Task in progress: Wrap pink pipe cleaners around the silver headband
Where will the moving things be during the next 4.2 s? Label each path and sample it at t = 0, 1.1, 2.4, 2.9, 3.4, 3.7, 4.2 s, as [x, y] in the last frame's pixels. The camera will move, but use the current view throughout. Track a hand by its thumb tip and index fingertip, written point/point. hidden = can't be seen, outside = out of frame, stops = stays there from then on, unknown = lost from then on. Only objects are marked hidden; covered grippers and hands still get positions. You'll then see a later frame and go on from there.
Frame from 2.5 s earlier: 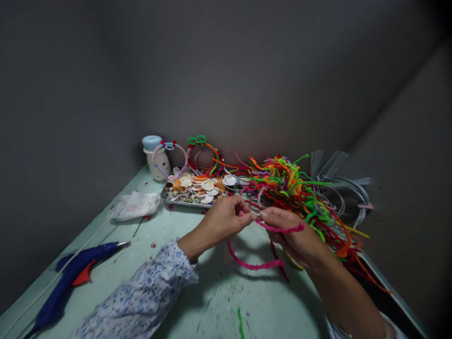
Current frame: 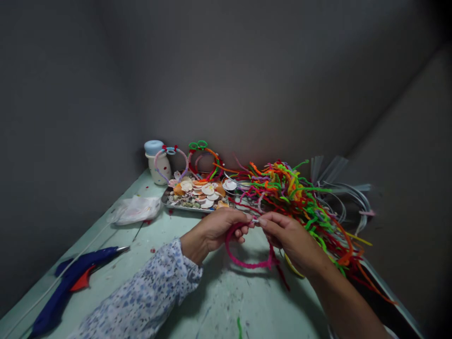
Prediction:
left hand: [252, 220]/[254, 226] [252, 219]/[251, 220] [253, 219]/[252, 218] [256, 220]/[255, 216] [257, 219]/[257, 216] [251, 215]/[253, 225] [254, 225]/[253, 233]

